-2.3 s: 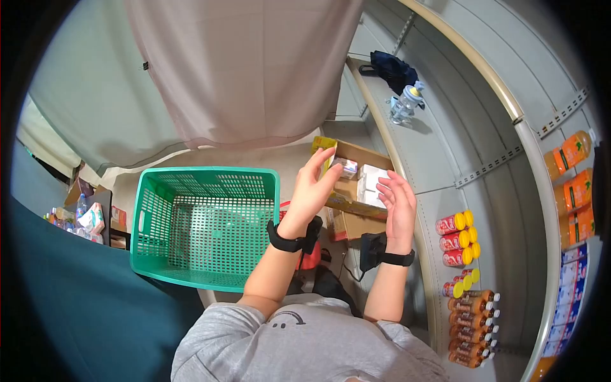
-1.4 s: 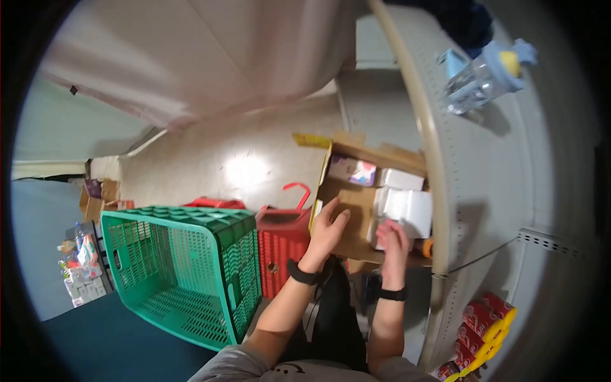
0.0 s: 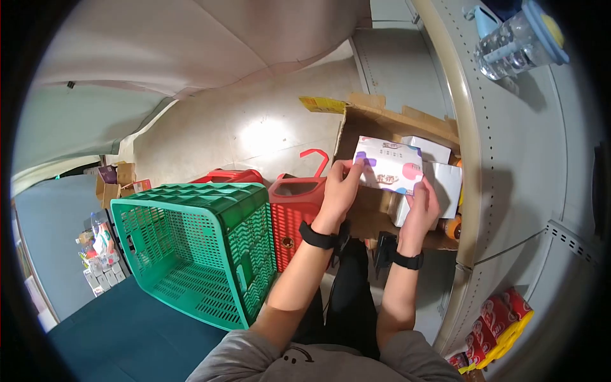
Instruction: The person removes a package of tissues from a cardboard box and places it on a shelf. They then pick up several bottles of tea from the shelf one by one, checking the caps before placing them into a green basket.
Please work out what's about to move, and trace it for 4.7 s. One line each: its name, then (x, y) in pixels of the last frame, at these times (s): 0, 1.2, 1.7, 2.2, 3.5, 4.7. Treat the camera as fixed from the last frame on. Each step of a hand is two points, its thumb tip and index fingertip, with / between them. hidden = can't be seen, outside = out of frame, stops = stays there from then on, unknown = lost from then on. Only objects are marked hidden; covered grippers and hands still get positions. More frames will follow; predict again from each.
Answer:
white and purple tissue pack: (389, 165) hidden hidden hidden hidden outside

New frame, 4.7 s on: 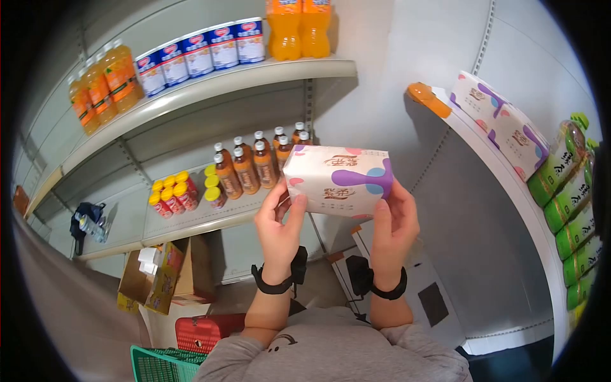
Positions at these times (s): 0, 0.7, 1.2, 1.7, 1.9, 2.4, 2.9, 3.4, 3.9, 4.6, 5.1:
white and purple tissue pack: (338, 180) (445, 117) (469, 104) (471, 104) (469, 98) (470, 98) (474, 100) (475, 100) (474, 100) (473, 112) (473, 112)
left hand: (301, 197)/(290, 176) (410, 109)/(405, 90) (445, 93)/(440, 76) (448, 96)/(441, 74) (444, 101)/(435, 76) (452, 109)/(444, 84) (463, 110)/(456, 91) (467, 113)/(457, 90) (460, 116)/(450, 90) (392, 119)/(390, 107) (362, 121)/(363, 110)
right hand: (381, 204)/(390, 177) (464, 137)/(481, 126) (479, 112)/(497, 107) (478, 110)/(497, 106) (468, 118)/(489, 112) (463, 117)/(480, 110) (476, 114)/(486, 112) (472, 112)/(485, 113) (469, 119)/(484, 117) (459, 164)/(480, 142) (463, 182)/(490, 163)

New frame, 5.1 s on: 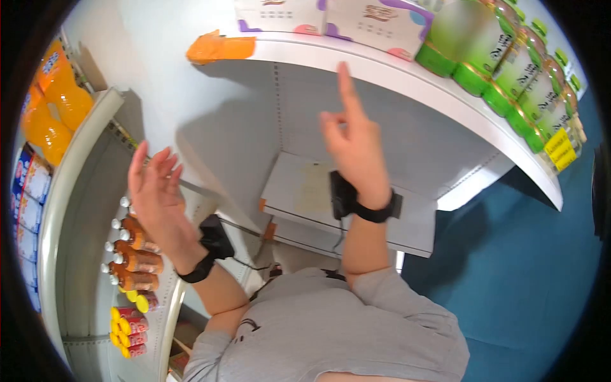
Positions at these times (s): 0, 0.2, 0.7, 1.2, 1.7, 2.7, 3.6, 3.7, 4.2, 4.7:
left hand: (149, 167)/(146, 144) (134, 191)/(126, 168) (137, 292)/(130, 270) (147, 364)/(140, 352) outside unknown
right hand: (329, 119)/(353, 69) (355, 114)/(390, 73) (362, 120)/(402, 85) (358, 106)/(395, 79) (279, 181)/(282, 169) (166, 332)/(162, 322) (114, 279)/(102, 263) (122, 273)/(110, 260) (129, 262)/(118, 243) (131, 248)/(119, 234)

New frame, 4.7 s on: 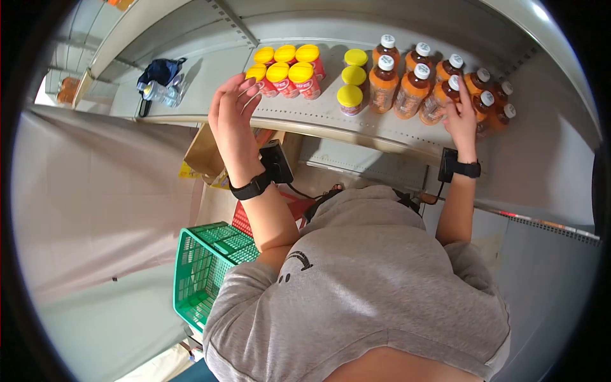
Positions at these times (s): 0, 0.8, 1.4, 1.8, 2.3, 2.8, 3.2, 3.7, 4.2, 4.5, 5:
left hand: (230, 88)/(241, 76) (193, 133)/(201, 119) (188, 130)/(197, 118) (190, 124)/(199, 113) (190, 127)/(199, 115) (265, 159)/(264, 129) (376, 284)/(373, 232) (366, 249)/(371, 210) (349, 169)/(346, 147) (298, 137)/(292, 122) (294, 141)/(291, 127)
right hand: (448, 100)/(459, 78) (420, 93)/(434, 71) (410, 95)/(421, 71) (413, 98)/(426, 72) (351, 115)/(349, 92) (338, 171)/(329, 142) outside/(366, 354) (411, 367)/(338, 248) (333, 97)/(331, 99) (376, 125)/(370, 127) (378, 138)/(375, 141)

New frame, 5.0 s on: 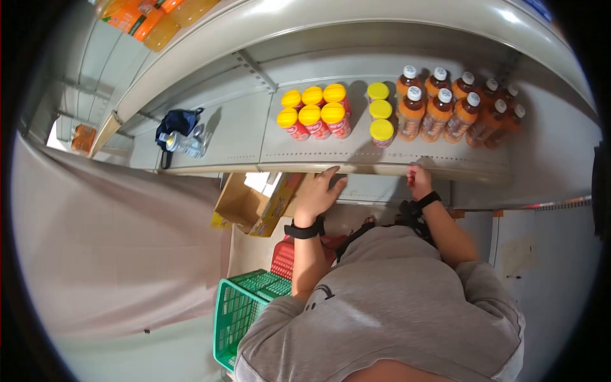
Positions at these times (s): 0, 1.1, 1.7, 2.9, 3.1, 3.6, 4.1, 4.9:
amber tea bottle with white cap: (506, 127) (506, 127) (506, 127) (506, 127) (505, 125) (497, 117) (504, 134) (504, 158)
left hand: (345, 181)/(337, 168) (381, 176)/(382, 173) (444, 222)/(441, 218) (501, 156)/(494, 141) (527, 147)/(518, 126) (520, 120)/(513, 113) (519, 144)/(507, 130) (523, 171)/(520, 150)
right hand: (412, 165)/(410, 169) (438, 221)/(433, 221) (480, 243)/(474, 243) (519, 181)/(514, 179) (532, 159)/(526, 154) (522, 123)/(519, 113) (521, 146)/(524, 133) (514, 169)/(521, 150)

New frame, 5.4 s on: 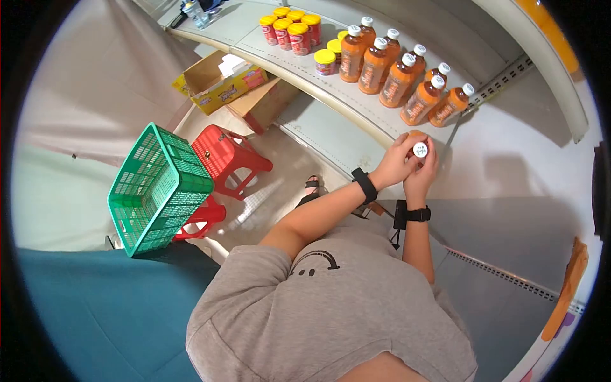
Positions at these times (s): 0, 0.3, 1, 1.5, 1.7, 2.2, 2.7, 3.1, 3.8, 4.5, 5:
amber tea bottle with white cap: (415, 150) (413, 147) (296, 117) (200, 150) (192, 163) (157, 161) (160, 177) (171, 182) (195, 181) (202, 180) hidden
left hand: (416, 157)/(424, 137) (411, 154)/(418, 135) (262, 127)/(259, 113) (174, 158)/(168, 150) (168, 169)/(161, 164) (140, 162)/(133, 159) (143, 177)/(138, 176) (151, 177)/(150, 179) (174, 175)/(172, 176) (181, 174)/(181, 176) (182, 182)/(186, 183)
right hand: (414, 155)/(429, 138) (404, 152)/(423, 135) (264, 131)/(269, 106) (180, 160)/(172, 145) (173, 171)/(163, 158) (142, 165)/(133, 154) (146, 179)/(138, 170) (155, 182)/(150, 174) (177, 184)/(175, 174) (183, 182)/(185, 172) (179, 184)/(183, 178)

